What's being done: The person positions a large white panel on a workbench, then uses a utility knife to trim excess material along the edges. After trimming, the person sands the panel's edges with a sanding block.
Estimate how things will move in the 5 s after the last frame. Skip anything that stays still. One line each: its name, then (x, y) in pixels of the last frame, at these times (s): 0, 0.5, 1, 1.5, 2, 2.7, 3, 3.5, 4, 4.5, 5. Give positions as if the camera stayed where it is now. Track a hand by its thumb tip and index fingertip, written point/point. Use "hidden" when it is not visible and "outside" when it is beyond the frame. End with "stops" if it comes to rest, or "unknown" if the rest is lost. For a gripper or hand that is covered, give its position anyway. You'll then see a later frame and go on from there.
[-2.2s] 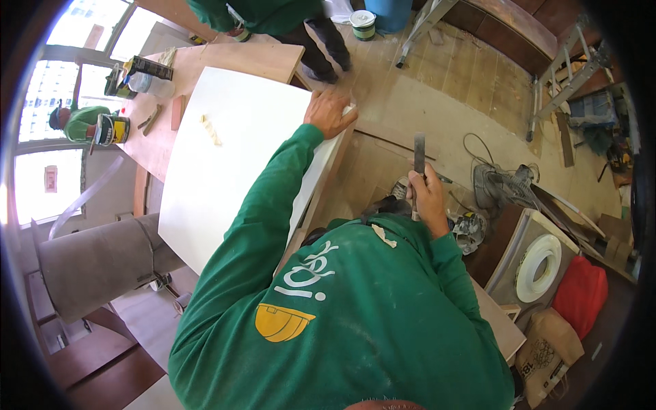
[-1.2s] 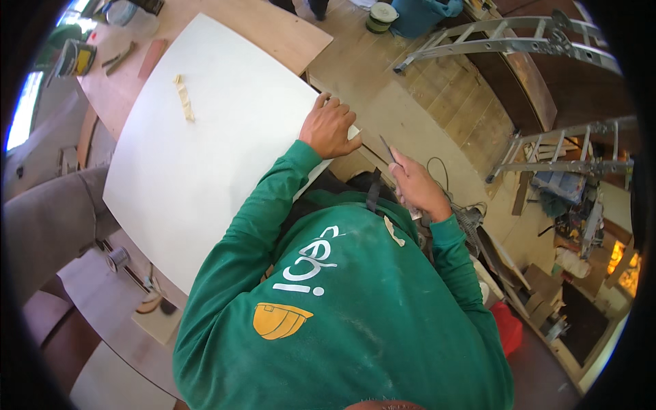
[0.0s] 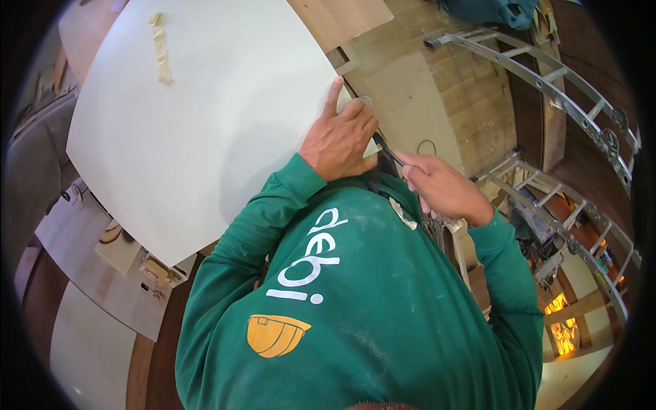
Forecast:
large white panel: (200, 108) (201, 110) (197, 113) (199, 112) (201, 115) (197, 115) (195, 120) (183, 116) stops
metal chisel: (408, 172) (421, 176) (421, 178) (400, 174) (414, 179) (386, 183) (381, 183) (406, 149) (403, 189) (391, 187) (402, 176)
left hand: (374, 153)/(364, 130) (374, 152)/(365, 124) (372, 152)/(367, 121) (372, 150)/(365, 121) (373, 148)/(364, 119) (376, 148)/(364, 117) (373, 143)/(363, 114) (368, 132)/(358, 102) (363, 145)/(352, 114) (362, 147)/(355, 115) (362, 142)/(352, 110)
right hand: (410, 170)/(394, 153) (418, 168)/(403, 152) (417, 170)/(401, 155) (389, 157)/(378, 148) (412, 175)/(401, 158) (383, 187)/(392, 159) (379, 183)/(391, 156) (396, 144)/(399, 135) (400, 185)/(395, 159) (387, 181)/(386, 160) (390, 164)/(389, 154)

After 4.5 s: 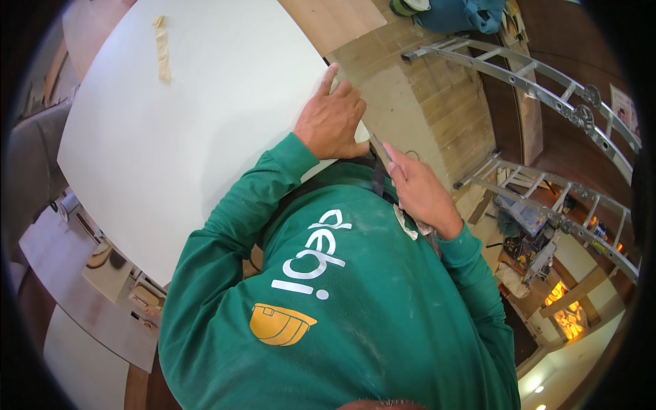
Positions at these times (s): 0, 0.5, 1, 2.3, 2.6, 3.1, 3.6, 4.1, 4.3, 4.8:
large white panel: (195, 113) (189, 115) (190, 122) (190, 115) (187, 116) (185, 118) (183, 113) (185, 111) (181, 112) (179, 121)
metal chisel: (396, 172) (403, 165) (399, 165) (400, 167) (396, 164) (395, 162) (390, 158) (396, 163) (389, 164) (386, 164)
left hand: (365, 139)/(356, 110) (364, 133)/(353, 105) (363, 133)/(350, 110) (360, 133)/(353, 102) (360, 132)/(349, 107) (360, 131)/(346, 106) (357, 128)/(345, 103) stops
right hand: (393, 165)/(387, 150) (391, 154)/(387, 148) (393, 160)/(389, 147) (395, 159)/(384, 142) (392, 157)/(381, 141) (391, 153)/(381, 140) (384, 145)/(374, 139) (389, 153)/(376, 135) (385, 154)/(374, 136) (381, 156)/(373, 139)

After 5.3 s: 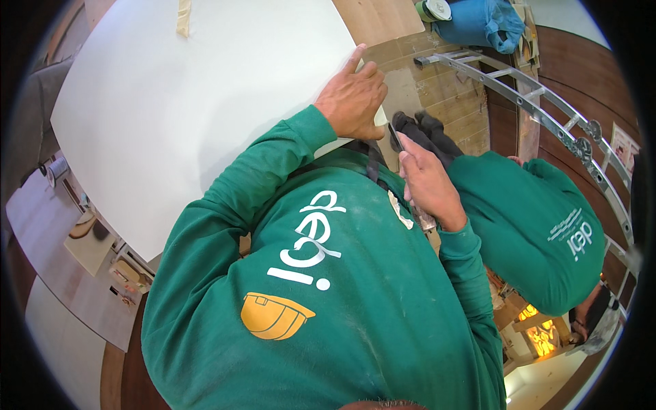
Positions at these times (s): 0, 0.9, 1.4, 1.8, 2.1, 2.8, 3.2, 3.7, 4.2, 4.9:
large white panel: (201, 87) (207, 74) (218, 67) (215, 69) (212, 70) (222, 66) (219, 67) (218, 67) (216, 70) (226, 57)
metal chisel: (407, 164) (415, 163) (424, 151) (422, 150) (404, 157) (413, 155) (414, 156) (414, 156) (409, 154) (419, 159)
left hand: (380, 124)/(369, 97) (380, 118)/(377, 90) (393, 115)/(383, 93) (390, 115)/(380, 92) (386, 121)/(379, 94) (379, 121)/(373, 95) stops
right hand: (404, 155)/(397, 140) (413, 150)/(405, 139) (424, 142)/(413, 130) (418, 141)/(409, 130) (398, 136)/(388, 128) (412, 146)/(398, 135) (414, 148)/(401, 136) (413, 148)/(401, 135) (410, 144)/(399, 139) (417, 145)/(403, 132)

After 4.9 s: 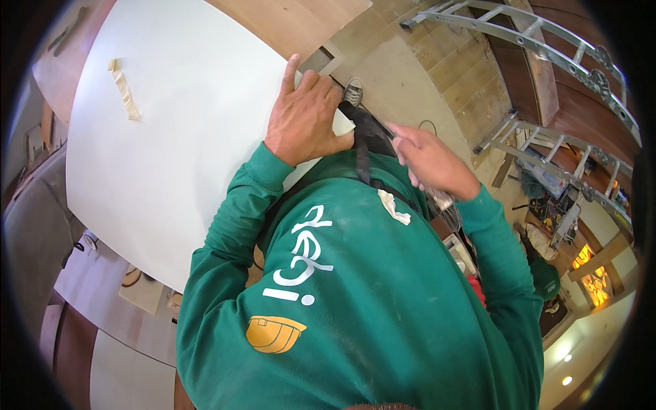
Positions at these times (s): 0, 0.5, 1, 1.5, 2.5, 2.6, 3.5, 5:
large white panel: (176, 133) (176, 131) (178, 142) (178, 141) (183, 130) (184, 128) (186, 135) (185, 111)
metal chisel: (408, 156) (393, 164) (393, 160) (392, 160) (392, 164) (391, 163) (392, 163) (402, 133)
right hand: (400, 143)/(385, 128) (389, 156)/(377, 141) (389, 156)/(378, 139) (387, 156)/(377, 138) (388, 157)/(377, 143) (387, 157)/(376, 142) (388, 157)/(378, 142) (396, 117)/(387, 103)

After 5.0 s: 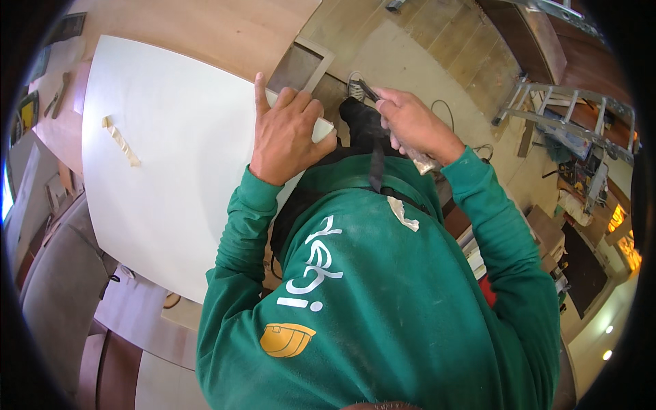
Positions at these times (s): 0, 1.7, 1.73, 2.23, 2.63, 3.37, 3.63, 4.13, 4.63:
large white panel: (172, 154) (177, 151) (177, 152) (177, 149) (176, 148) (176, 147) (176, 147) (182, 174) (186, 210)
metal chisel: (394, 123) (379, 159) (378, 158) (371, 153) (369, 150) (374, 152) (372, 161) (402, 107) (415, 111)
left hand: (331, 131)/(315, 118) (329, 141)/(306, 115) (329, 141)/(306, 115) (326, 139)/(302, 117) (328, 139)/(302, 117) (328, 141)/(302, 116) (328, 142)/(302, 118) (330, 136)/(321, 119) (335, 105)/(303, 106)
right hand: (381, 108)/(372, 95) (372, 159)/(374, 153) (371, 158)/(373, 151) (364, 154)/(366, 143) (360, 150)/(359, 138) (368, 152)/(366, 141) (358, 150)/(357, 140) (391, 98)/(392, 105) (406, 97)/(403, 104)

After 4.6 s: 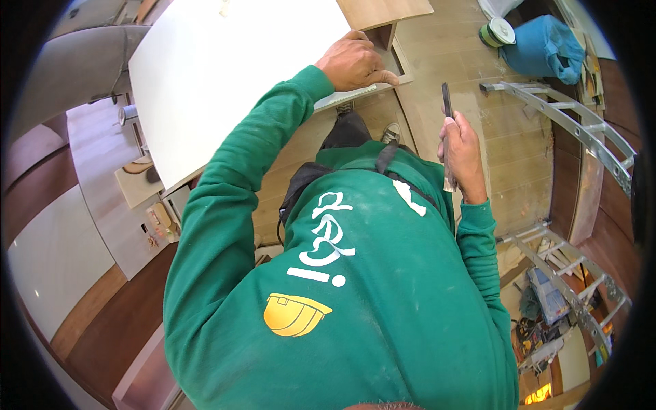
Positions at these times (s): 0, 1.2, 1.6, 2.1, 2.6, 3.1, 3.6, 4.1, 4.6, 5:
large white panel: (231, 67) (229, 64) (230, 65) (217, 74) (222, 82) (205, 89) (244, 66) (245, 75) (231, 106) (215, 136)
metal chisel: (448, 135) (443, 160) (439, 180) (439, 153) (362, 71) (248, 116) (300, 111) (327, 199) (300, 251) (272, 249)
left hand: (394, 85)/(370, 74) (387, 87)/(381, 77) (382, 89)/(384, 78) (362, 89)/(368, 76) (178, 186)/(174, 189) (175, 183)/(181, 173) (182, 176)/(190, 171) (228, 191)/(240, 180) (255, 198)/(268, 198) (240, 225)/(266, 215)
right hand: (448, 119)/(442, 125) (445, 140)/(443, 140) (447, 162)/(444, 163) (441, 127)/(440, 126) (340, 43)/(341, 40) (233, 112)/(239, 106) (290, 101)/(296, 96) (330, 182)/(337, 175) (305, 244)/(305, 236) (282, 250)/(286, 238)

